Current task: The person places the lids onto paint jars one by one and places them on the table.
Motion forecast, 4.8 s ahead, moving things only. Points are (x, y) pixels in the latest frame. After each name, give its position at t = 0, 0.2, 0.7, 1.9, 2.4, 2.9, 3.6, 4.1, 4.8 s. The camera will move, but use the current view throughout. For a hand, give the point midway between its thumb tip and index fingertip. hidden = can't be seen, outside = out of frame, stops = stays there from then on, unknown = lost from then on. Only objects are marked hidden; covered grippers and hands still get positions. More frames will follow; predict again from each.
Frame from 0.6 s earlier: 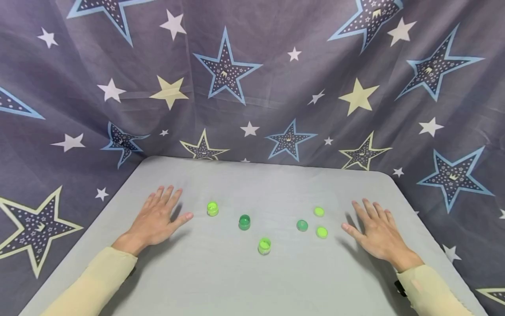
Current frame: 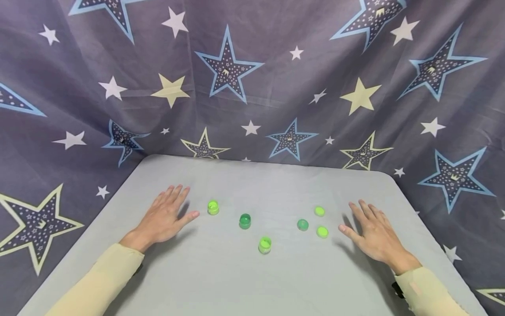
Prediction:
left hand: (187, 199) (189, 199) (195, 201) (205, 201) (207, 201) (208, 204) (209, 208) stops
right hand: (339, 213) (337, 214) (334, 214) (327, 215) (326, 216) (325, 217) (322, 218) (319, 220) (317, 222)

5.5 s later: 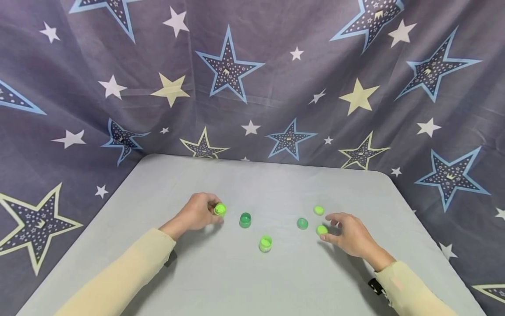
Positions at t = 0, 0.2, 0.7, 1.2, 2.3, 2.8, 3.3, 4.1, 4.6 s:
lime green paint jar: (219, 210) (221, 211) (226, 215) (228, 217) (233, 224) (237, 226) (239, 230) (243, 236) (246, 239)
lime green lid: (322, 230) (322, 230) (322, 230) (322, 230) (317, 229) (313, 229) (308, 230) (299, 234) (293, 236)
left hand: (217, 214) (218, 216) (222, 220) (224, 222) (229, 229) (232, 231) (234, 234) (237, 240) (240, 243)
right hand: (315, 226) (316, 227) (314, 229) (313, 230) (310, 228) (306, 228) (301, 230) (291, 234) (285, 237)

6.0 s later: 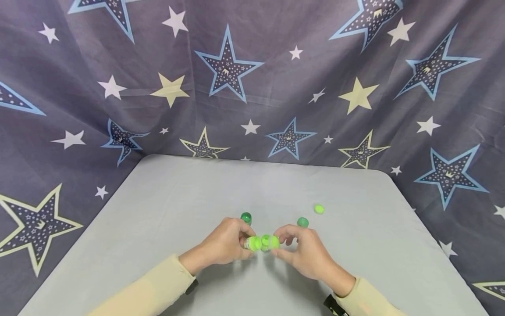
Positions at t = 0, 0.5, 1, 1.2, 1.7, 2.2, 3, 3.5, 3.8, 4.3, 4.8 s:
lime green lid: (273, 242) (268, 242) (264, 243) (264, 242) (263, 243) stops
right hand: (266, 243) (261, 243) (257, 244) (256, 245) (255, 246) (254, 246) (254, 241) (252, 243) (253, 244) (255, 244) (254, 240)

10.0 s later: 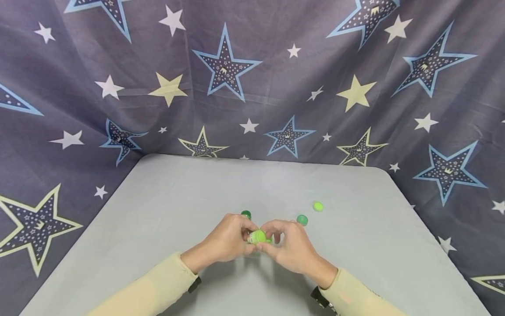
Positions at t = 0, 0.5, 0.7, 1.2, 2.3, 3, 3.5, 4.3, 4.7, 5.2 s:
lime green paint jar: (253, 238) (250, 235) (248, 232) (240, 221) (222, 202) (217, 196) (216, 202) stops
lime green lid: (259, 236) (256, 233) (252, 230) (242, 217) (224, 197) (217, 192) (216, 198) stops
left hand: (252, 242) (250, 238) (247, 233) (237, 223) (220, 201) (214, 196) (211, 202) (214, 195) (221, 201) (231, 212)
right hand: (252, 238) (258, 231) (262, 229) (272, 228) (287, 227) (291, 229) (292, 229) (292, 228) stops

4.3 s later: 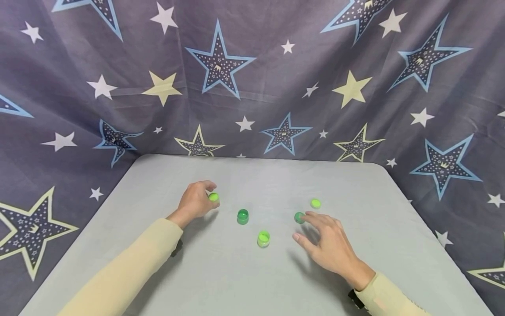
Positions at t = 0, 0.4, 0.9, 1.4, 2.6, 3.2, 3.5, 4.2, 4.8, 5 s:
left hand: (211, 194) (218, 200) (228, 211) (234, 213) (239, 219) (237, 219) (237, 220) (239, 223) stops
right hand: (290, 225) (291, 223) (292, 223) (291, 223) (291, 222) (293, 215) stops

